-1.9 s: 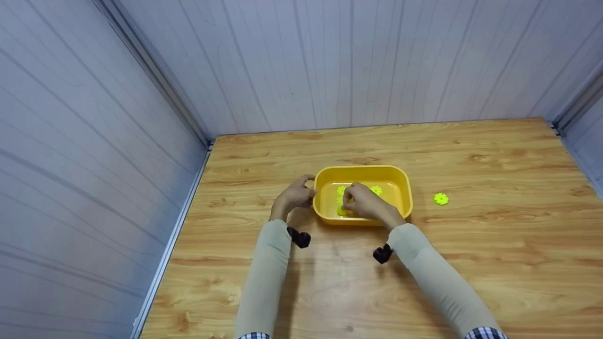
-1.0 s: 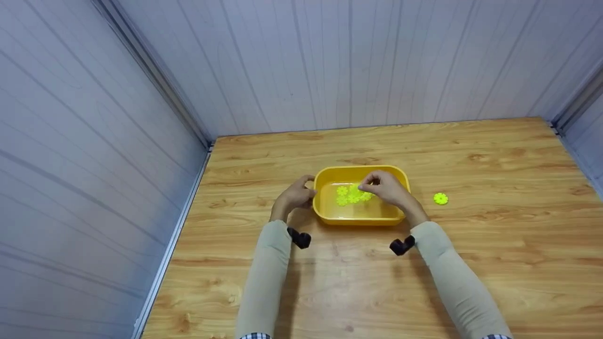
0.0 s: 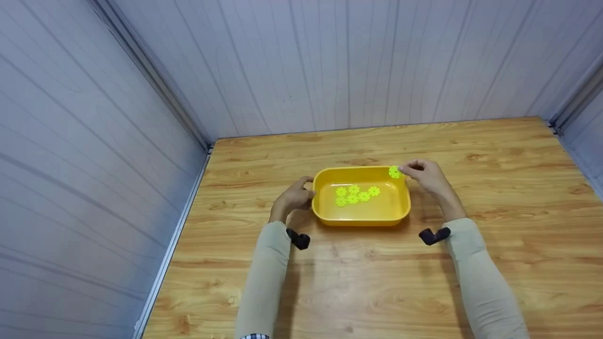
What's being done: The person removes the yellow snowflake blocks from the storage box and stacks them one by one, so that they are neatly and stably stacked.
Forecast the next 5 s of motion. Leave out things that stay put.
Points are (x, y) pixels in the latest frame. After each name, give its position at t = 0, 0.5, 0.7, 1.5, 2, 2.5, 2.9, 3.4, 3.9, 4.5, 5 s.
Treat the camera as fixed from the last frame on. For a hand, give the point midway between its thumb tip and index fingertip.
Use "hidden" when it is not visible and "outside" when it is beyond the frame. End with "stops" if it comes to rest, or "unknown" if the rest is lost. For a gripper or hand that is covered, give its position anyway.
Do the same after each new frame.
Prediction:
yellow snowflake block: (395, 172) (412, 176) (421, 179) (436, 194) (438, 197) stops
right hand: (397, 166) (416, 170) (424, 174) (439, 188) (443, 192) (443, 192) (441, 191) (441, 191) (440, 191) (442, 188) (440, 182)

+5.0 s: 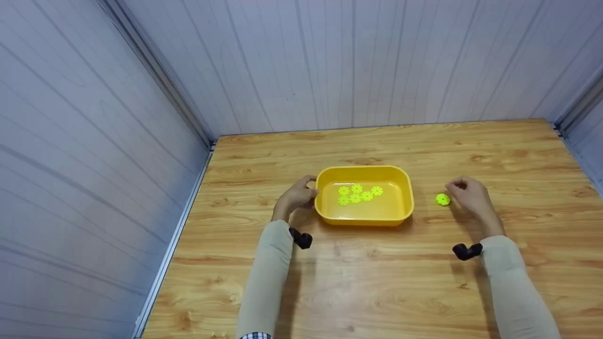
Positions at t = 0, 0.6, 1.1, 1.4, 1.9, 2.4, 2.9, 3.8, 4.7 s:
right hand: (443, 183) (426, 175) (400, 174) (389, 177) (376, 180) (371, 183) (373, 188) (375, 195) (380, 177)

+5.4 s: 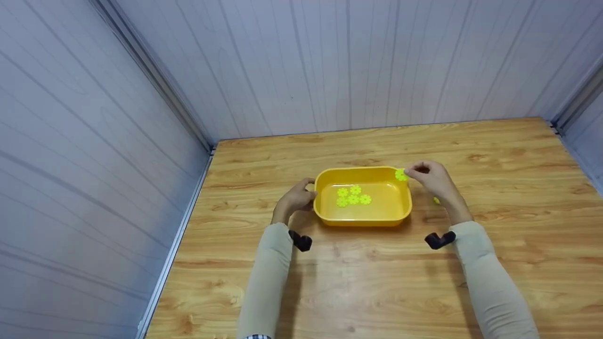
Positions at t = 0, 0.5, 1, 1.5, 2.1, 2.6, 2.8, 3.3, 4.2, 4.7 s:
yellow snowflake block: (401, 175) (423, 175) (436, 181) (439, 194) stops
right hand: (404, 168) (426, 170) (439, 176) (442, 188) (443, 191) stops

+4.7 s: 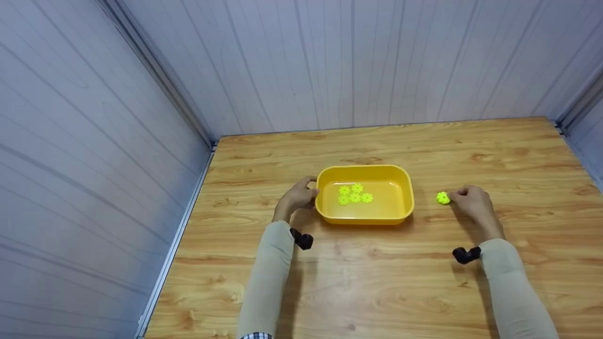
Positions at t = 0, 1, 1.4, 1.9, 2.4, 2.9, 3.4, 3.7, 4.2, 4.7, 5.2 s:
right hand: (447, 193) (445, 182) (425, 174) (397, 174) (377, 179) (368, 184) (365, 193) (366, 196) (367, 195) (367, 188) (371, 181)

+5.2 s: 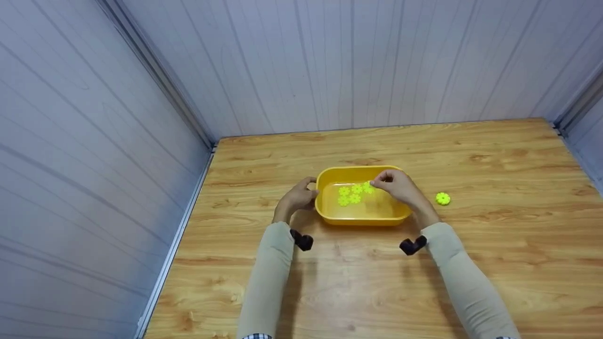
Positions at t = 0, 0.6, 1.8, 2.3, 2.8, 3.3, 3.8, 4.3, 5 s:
yellow snowflake block: (368, 187) (388, 176) (431, 181) (434, 185) (442, 192) (442, 197) stops
right hand: (370, 182) (389, 170) (434, 176) (437, 179) (443, 186) (445, 191) stops

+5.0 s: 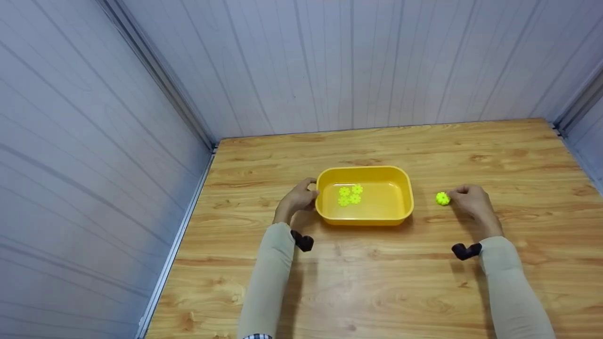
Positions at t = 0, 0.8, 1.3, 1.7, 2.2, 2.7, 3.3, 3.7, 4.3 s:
right hand: (447, 192) (448, 187) (437, 179) (422, 173) (401, 170) (380, 175) (360, 187) (355, 195) (353, 198)

